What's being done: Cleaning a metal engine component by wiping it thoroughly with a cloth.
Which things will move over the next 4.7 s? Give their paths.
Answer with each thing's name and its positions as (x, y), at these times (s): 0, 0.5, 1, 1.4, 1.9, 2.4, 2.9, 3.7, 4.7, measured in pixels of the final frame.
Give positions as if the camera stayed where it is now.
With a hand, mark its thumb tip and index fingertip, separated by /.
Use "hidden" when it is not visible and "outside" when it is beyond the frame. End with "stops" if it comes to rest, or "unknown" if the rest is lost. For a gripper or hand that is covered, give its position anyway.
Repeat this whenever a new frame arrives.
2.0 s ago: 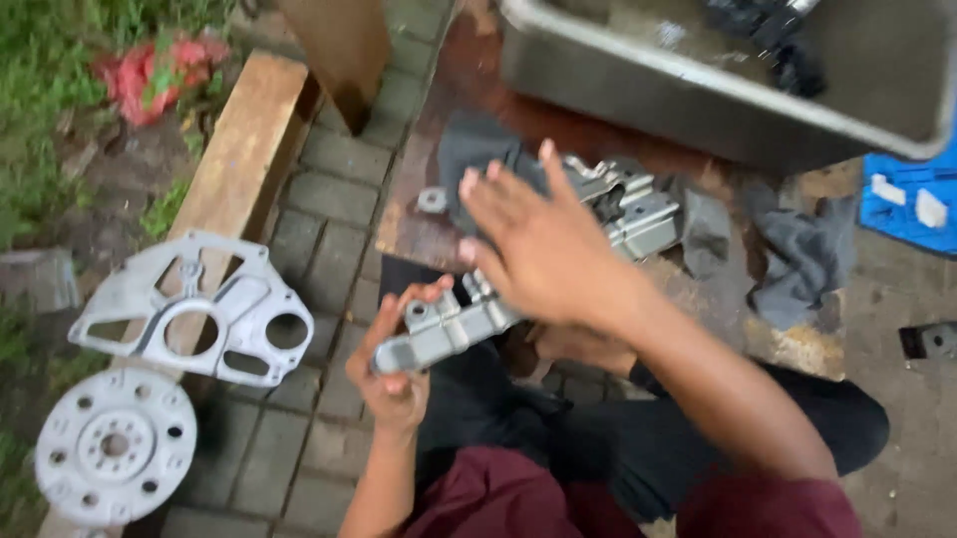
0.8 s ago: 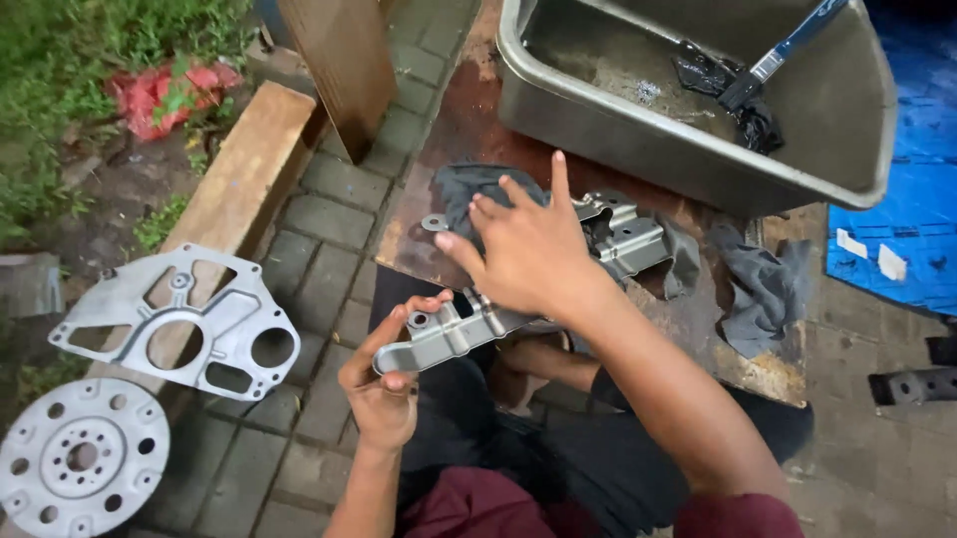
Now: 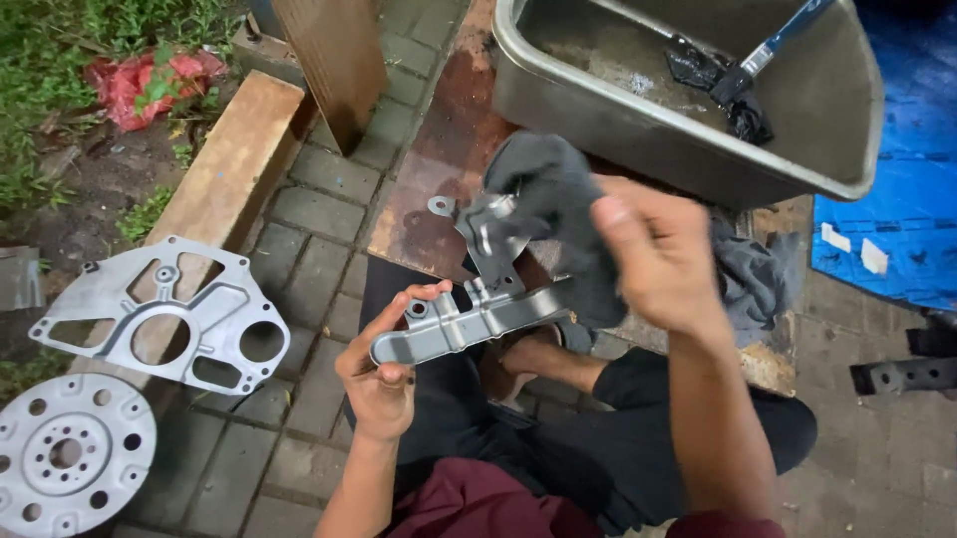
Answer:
silver stamped metal engine bracket: (501, 287) (497, 299) (507, 278) (522, 286) (521, 280) (520, 272) (531, 281) (517, 291) (508, 279)
dark grey wiping cloth: (561, 214) (511, 225) (564, 235) (535, 239) (576, 233) (561, 226) (493, 217) (487, 195) (587, 189)
left hand: (398, 372)/(410, 292) (401, 367)/(411, 291) (405, 371)/(413, 284) (435, 383)/(443, 291) (428, 380)/(429, 289) (429, 378)/(425, 284) (420, 375)/(424, 290) (417, 374)/(424, 290) (378, 377)/(402, 299)
right hand: (591, 211)/(571, 226) (528, 254)/(522, 247) (581, 223)/(584, 209) (537, 209)/(537, 194) (587, 212)/(576, 182) (576, 217)/(551, 202) (520, 219)/(494, 204) (484, 226)/(456, 213) (585, 246)/(565, 204)

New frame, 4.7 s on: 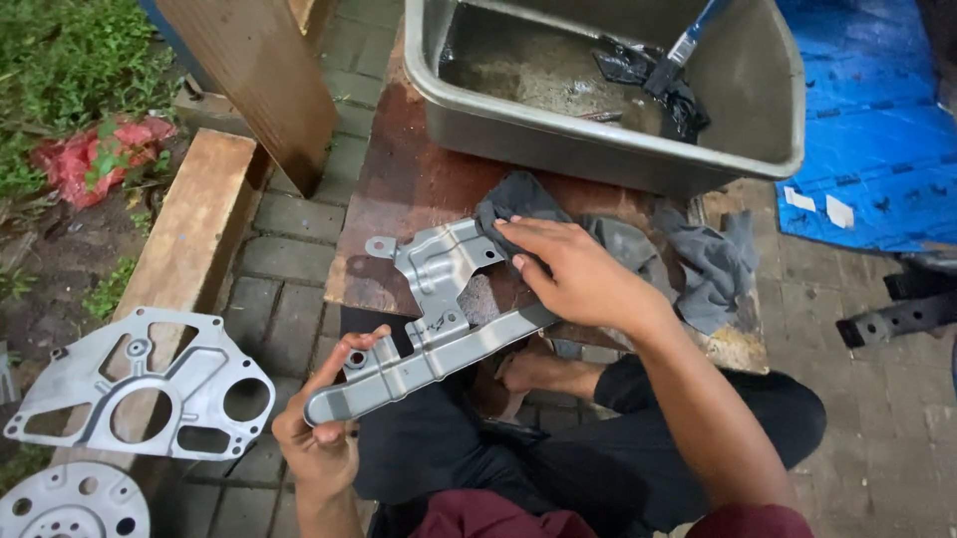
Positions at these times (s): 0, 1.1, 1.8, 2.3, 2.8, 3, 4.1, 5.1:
dark grey wiping cloth: (519, 206) (529, 200) (530, 210) (542, 216) (480, 237) (487, 225) (520, 230) (578, 258)
right hand: (528, 262)/(501, 225) (555, 239)/(519, 217) (567, 254)/(529, 225) (574, 267)/(532, 246) (531, 277)/(491, 235) (526, 277)/(489, 238) (560, 263)/(543, 242) (601, 292)/(594, 276)

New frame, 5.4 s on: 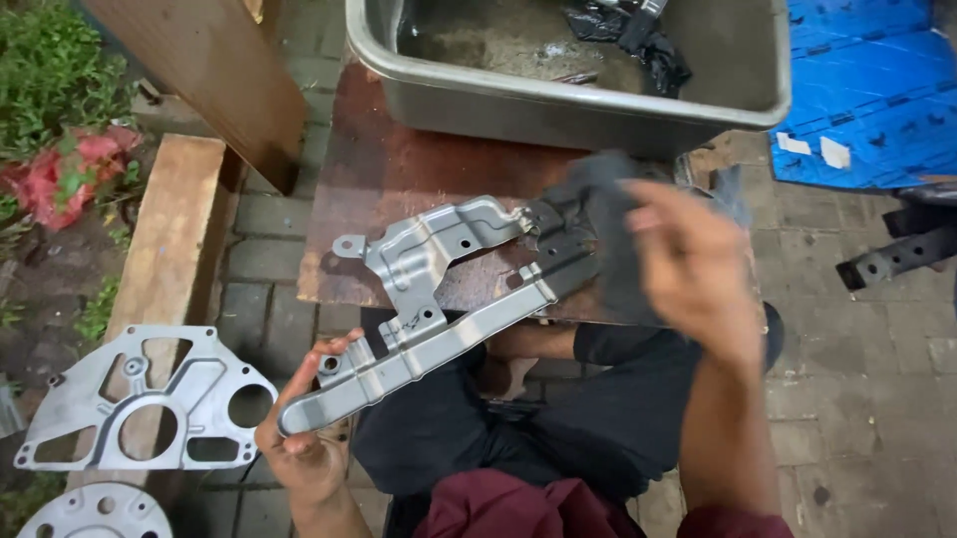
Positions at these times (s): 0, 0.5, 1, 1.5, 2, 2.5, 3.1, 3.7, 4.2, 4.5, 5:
dark grey wiping cloth: (610, 232) (519, 191) (526, 206) (605, 201) (525, 246) (543, 231) (533, 243) (541, 235) stops
right hand: (628, 226)/(618, 193) (531, 239)/(516, 208) (542, 256)/(533, 239) (606, 260)/(605, 235) (556, 288)/(553, 278) (581, 258)/(571, 239) (570, 268)/(562, 248) stops

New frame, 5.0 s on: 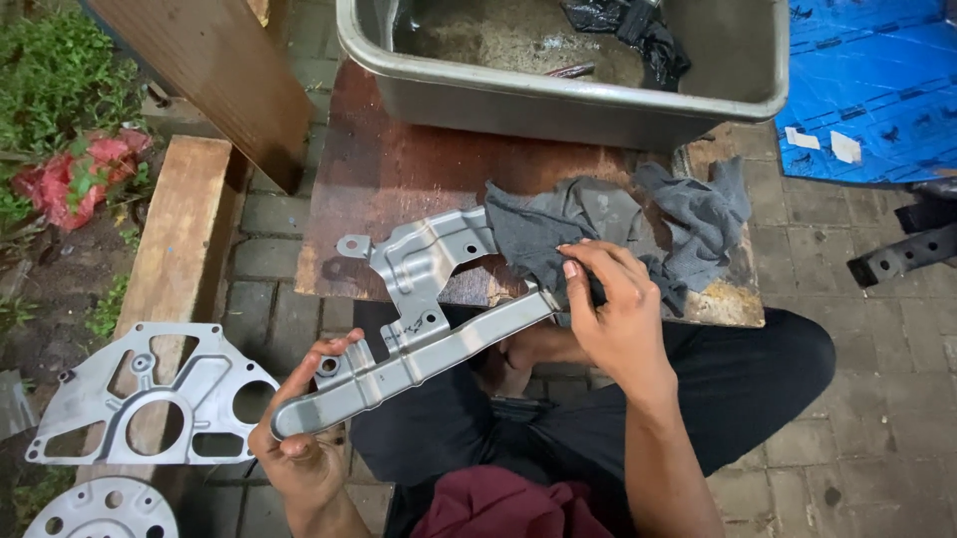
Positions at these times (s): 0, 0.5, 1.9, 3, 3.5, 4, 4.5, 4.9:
silver stamped metal engine bracket: (437, 314) (434, 316) (444, 319) (437, 327) (441, 325) (439, 327) (438, 347) (436, 331)
dark grey wiping cloth: (535, 236) (533, 238) (505, 281) (508, 300) (696, 244) (462, 227) (437, 238) (414, 236)
left hand: (294, 455)/(321, 362) (293, 453)/(319, 357) (306, 460)/(326, 362) (298, 481)/(319, 378) (288, 467)/(324, 378) (296, 464)/(330, 378) (305, 464)/(328, 370) (313, 469)/(320, 371)
right hand: (571, 273)/(565, 253) (569, 271)/(562, 254) (537, 328)/(510, 312) (553, 323)/(549, 306) (753, 258)/(754, 248) (522, 208)/(497, 198) (454, 283)/(433, 283) (453, 253)/(432, 245)

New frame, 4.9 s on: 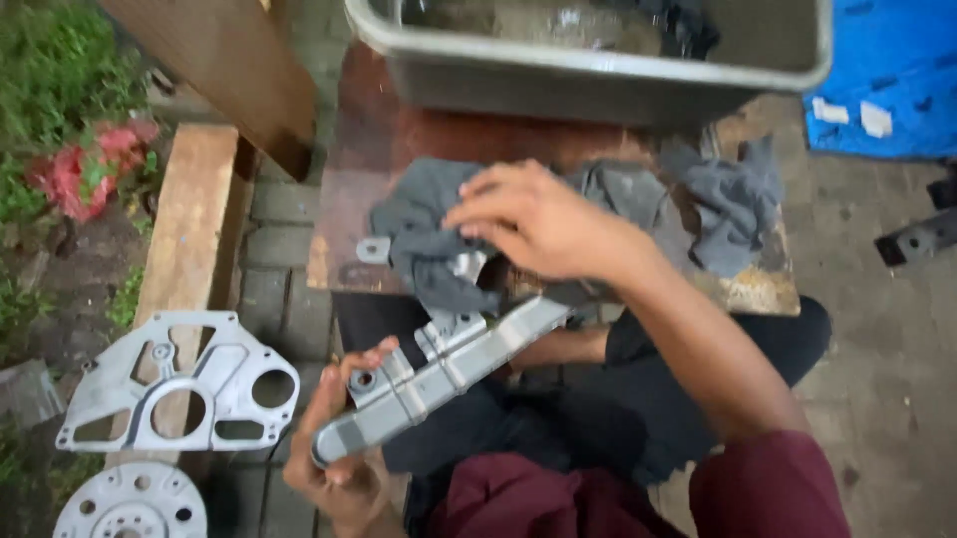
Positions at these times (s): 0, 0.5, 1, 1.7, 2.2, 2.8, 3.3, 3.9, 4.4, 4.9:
silver stamped metal engine bracket: (461, 327) (478, 336) (473, 331) (478, 332) (476, 327) (475, 321) stops
dark grey wiping cloth: (434, 227) (454, 237) (655, 240) (573, 221) (576, 221) (635, 279) (631, 278) (657, 272) (644, 280) (637, 262)
left hand: (340, 474)/(341, 371) (351, 468)/(347, 365) (339, 474)/(344, 368) (335, 471)/(339, 358) (331, 467)/(338, 359) (314, 454)/(330, 352) (325, 462)/(335, 355) (331, 467)/(342, 360) stops
right hand: (475, 244)/(452, 236) (490, 257)/(471, 244) (764, 215)/(746, 178) (558, 270)/(536, 247) (602, 252)/(575, 232) (639, 323)/(619, 302) (619, 324)/(609, 308) (631, 310)/(631, 294) (599, 325)/(597, 311) (653, 275)/(652, 268)

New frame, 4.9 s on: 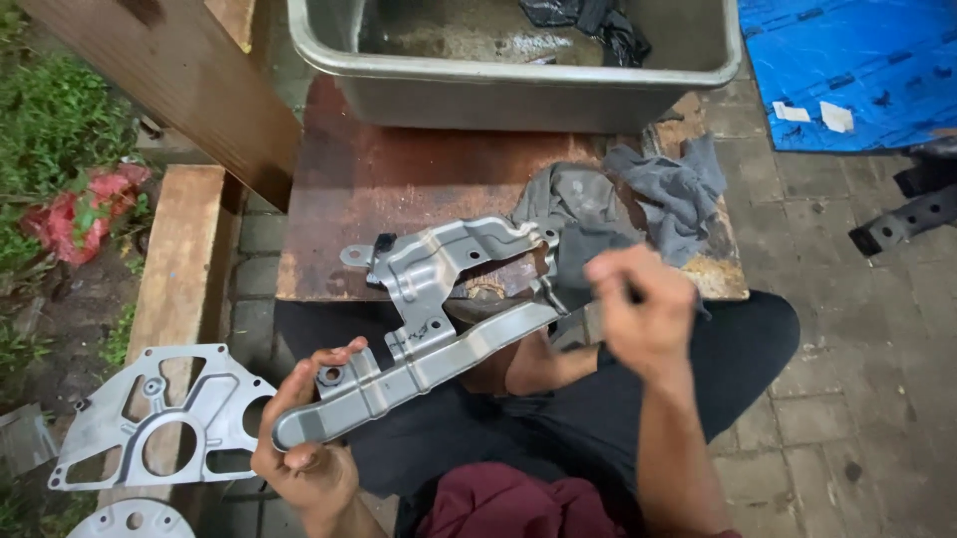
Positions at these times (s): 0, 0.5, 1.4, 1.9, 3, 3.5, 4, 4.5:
silver stamped metal engine bracket: (440, 321) (435, 325) (435, 325) (434, 332) (443, 332) (437, 332) (437, 330) (431, 347)
dark grey wiping cloth: (586, 259) (520, 238) (438, 244) (513, 220) hidden (469, 250) (458, 213) (439, 240)
left hand: (298, 462)/(311, 368) (298, 461)/(320, 371) (308, 448)/(318, 360) (302, 452)/(310, 360) (312, 449)/(315, 358) (287, 435)/(313, 351) (294, 443)/(312, 355) (290, 432)/(308, 348)
right hand: (602, 269)/(600, 263) (541, 240)/(535, 222) (451, 254)/(444, 250) (437, 257)/(440, 254) (452, 225)/(447, 222) (499, 237)/(464, 247) (486, 212)/(458, 211) (457, 286)/(426, 290)

